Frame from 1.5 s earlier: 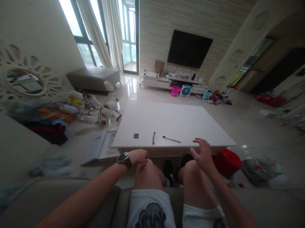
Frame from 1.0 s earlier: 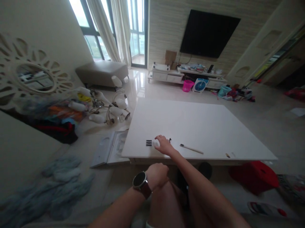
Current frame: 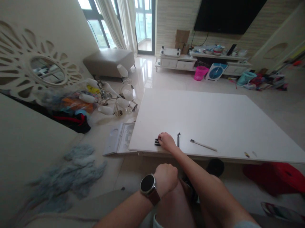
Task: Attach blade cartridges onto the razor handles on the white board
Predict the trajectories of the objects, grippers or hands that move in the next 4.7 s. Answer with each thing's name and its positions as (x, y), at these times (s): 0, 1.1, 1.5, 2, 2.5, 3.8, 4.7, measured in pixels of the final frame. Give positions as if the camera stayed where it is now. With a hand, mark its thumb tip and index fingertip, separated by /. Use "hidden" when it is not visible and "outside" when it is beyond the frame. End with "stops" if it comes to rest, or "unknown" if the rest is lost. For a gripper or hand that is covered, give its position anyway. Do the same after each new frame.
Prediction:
dark blade cartridge: (157, 140) (159, 140) (159, 140) (159, 140) (159, 140) (150, 139) hidden
small clear case of blade cartridges: (157, 142) (159, 144) (158, 143) (158, 143) (158, 143) (149, 142) (146, 141)
left hand: (175, 177)/(173, 177) (177, 180)/(173, 180) (177, 180)/(173, 181) (177, 180)/(173, 180) (177, 180)/(173, 181) (178, 183)/(174, 183) (183, 153)/(183, 150)
right hand: (160, 140)/(158, 140) (160, 140)/(160, 141) (161, 141)/(160, 140) (161, 140)/(160, 140) (161, 141)/(160, 140) (153, 143)/(151, 144) (189, 145)/(185, 145)

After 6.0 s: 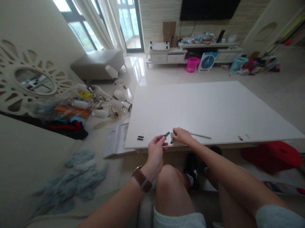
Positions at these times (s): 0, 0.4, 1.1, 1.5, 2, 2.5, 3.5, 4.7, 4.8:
dark blade cartridge: (167, 134) (167, 134) (167, 134) (168, 135) (170, 135) (171, 137) (178, 126) (168, 130) (167, 131)
black and silver razor handle: (173, 138) (172, 138) (174, 139) (170, 140) (168, 145) (166, 146) (165, 141) (169, 142) (169, 143)
left hand: (166, 137)/(165, 136) (167, 137)/(165, 136) (166, 136)/(164, 136) (168, 136)/(167, 135) (169, 136)/(168, 135) (170, 138)/(171, 137) (171, 141)/(170, 141) (171, 133)/(174, 140) (170, 133)/(174, 139)
right hand: (172, 135)/(174, 134) (173, 135)/(175, 134) (173, 135)/(172, 133) (169, 138)/(170, 134) (169, 141)/(169, 138) (173, 137)/(173, 134) (178, 129)/(178, 123) (171, 129)/(168, 128) (171, 130)/(167, 129)

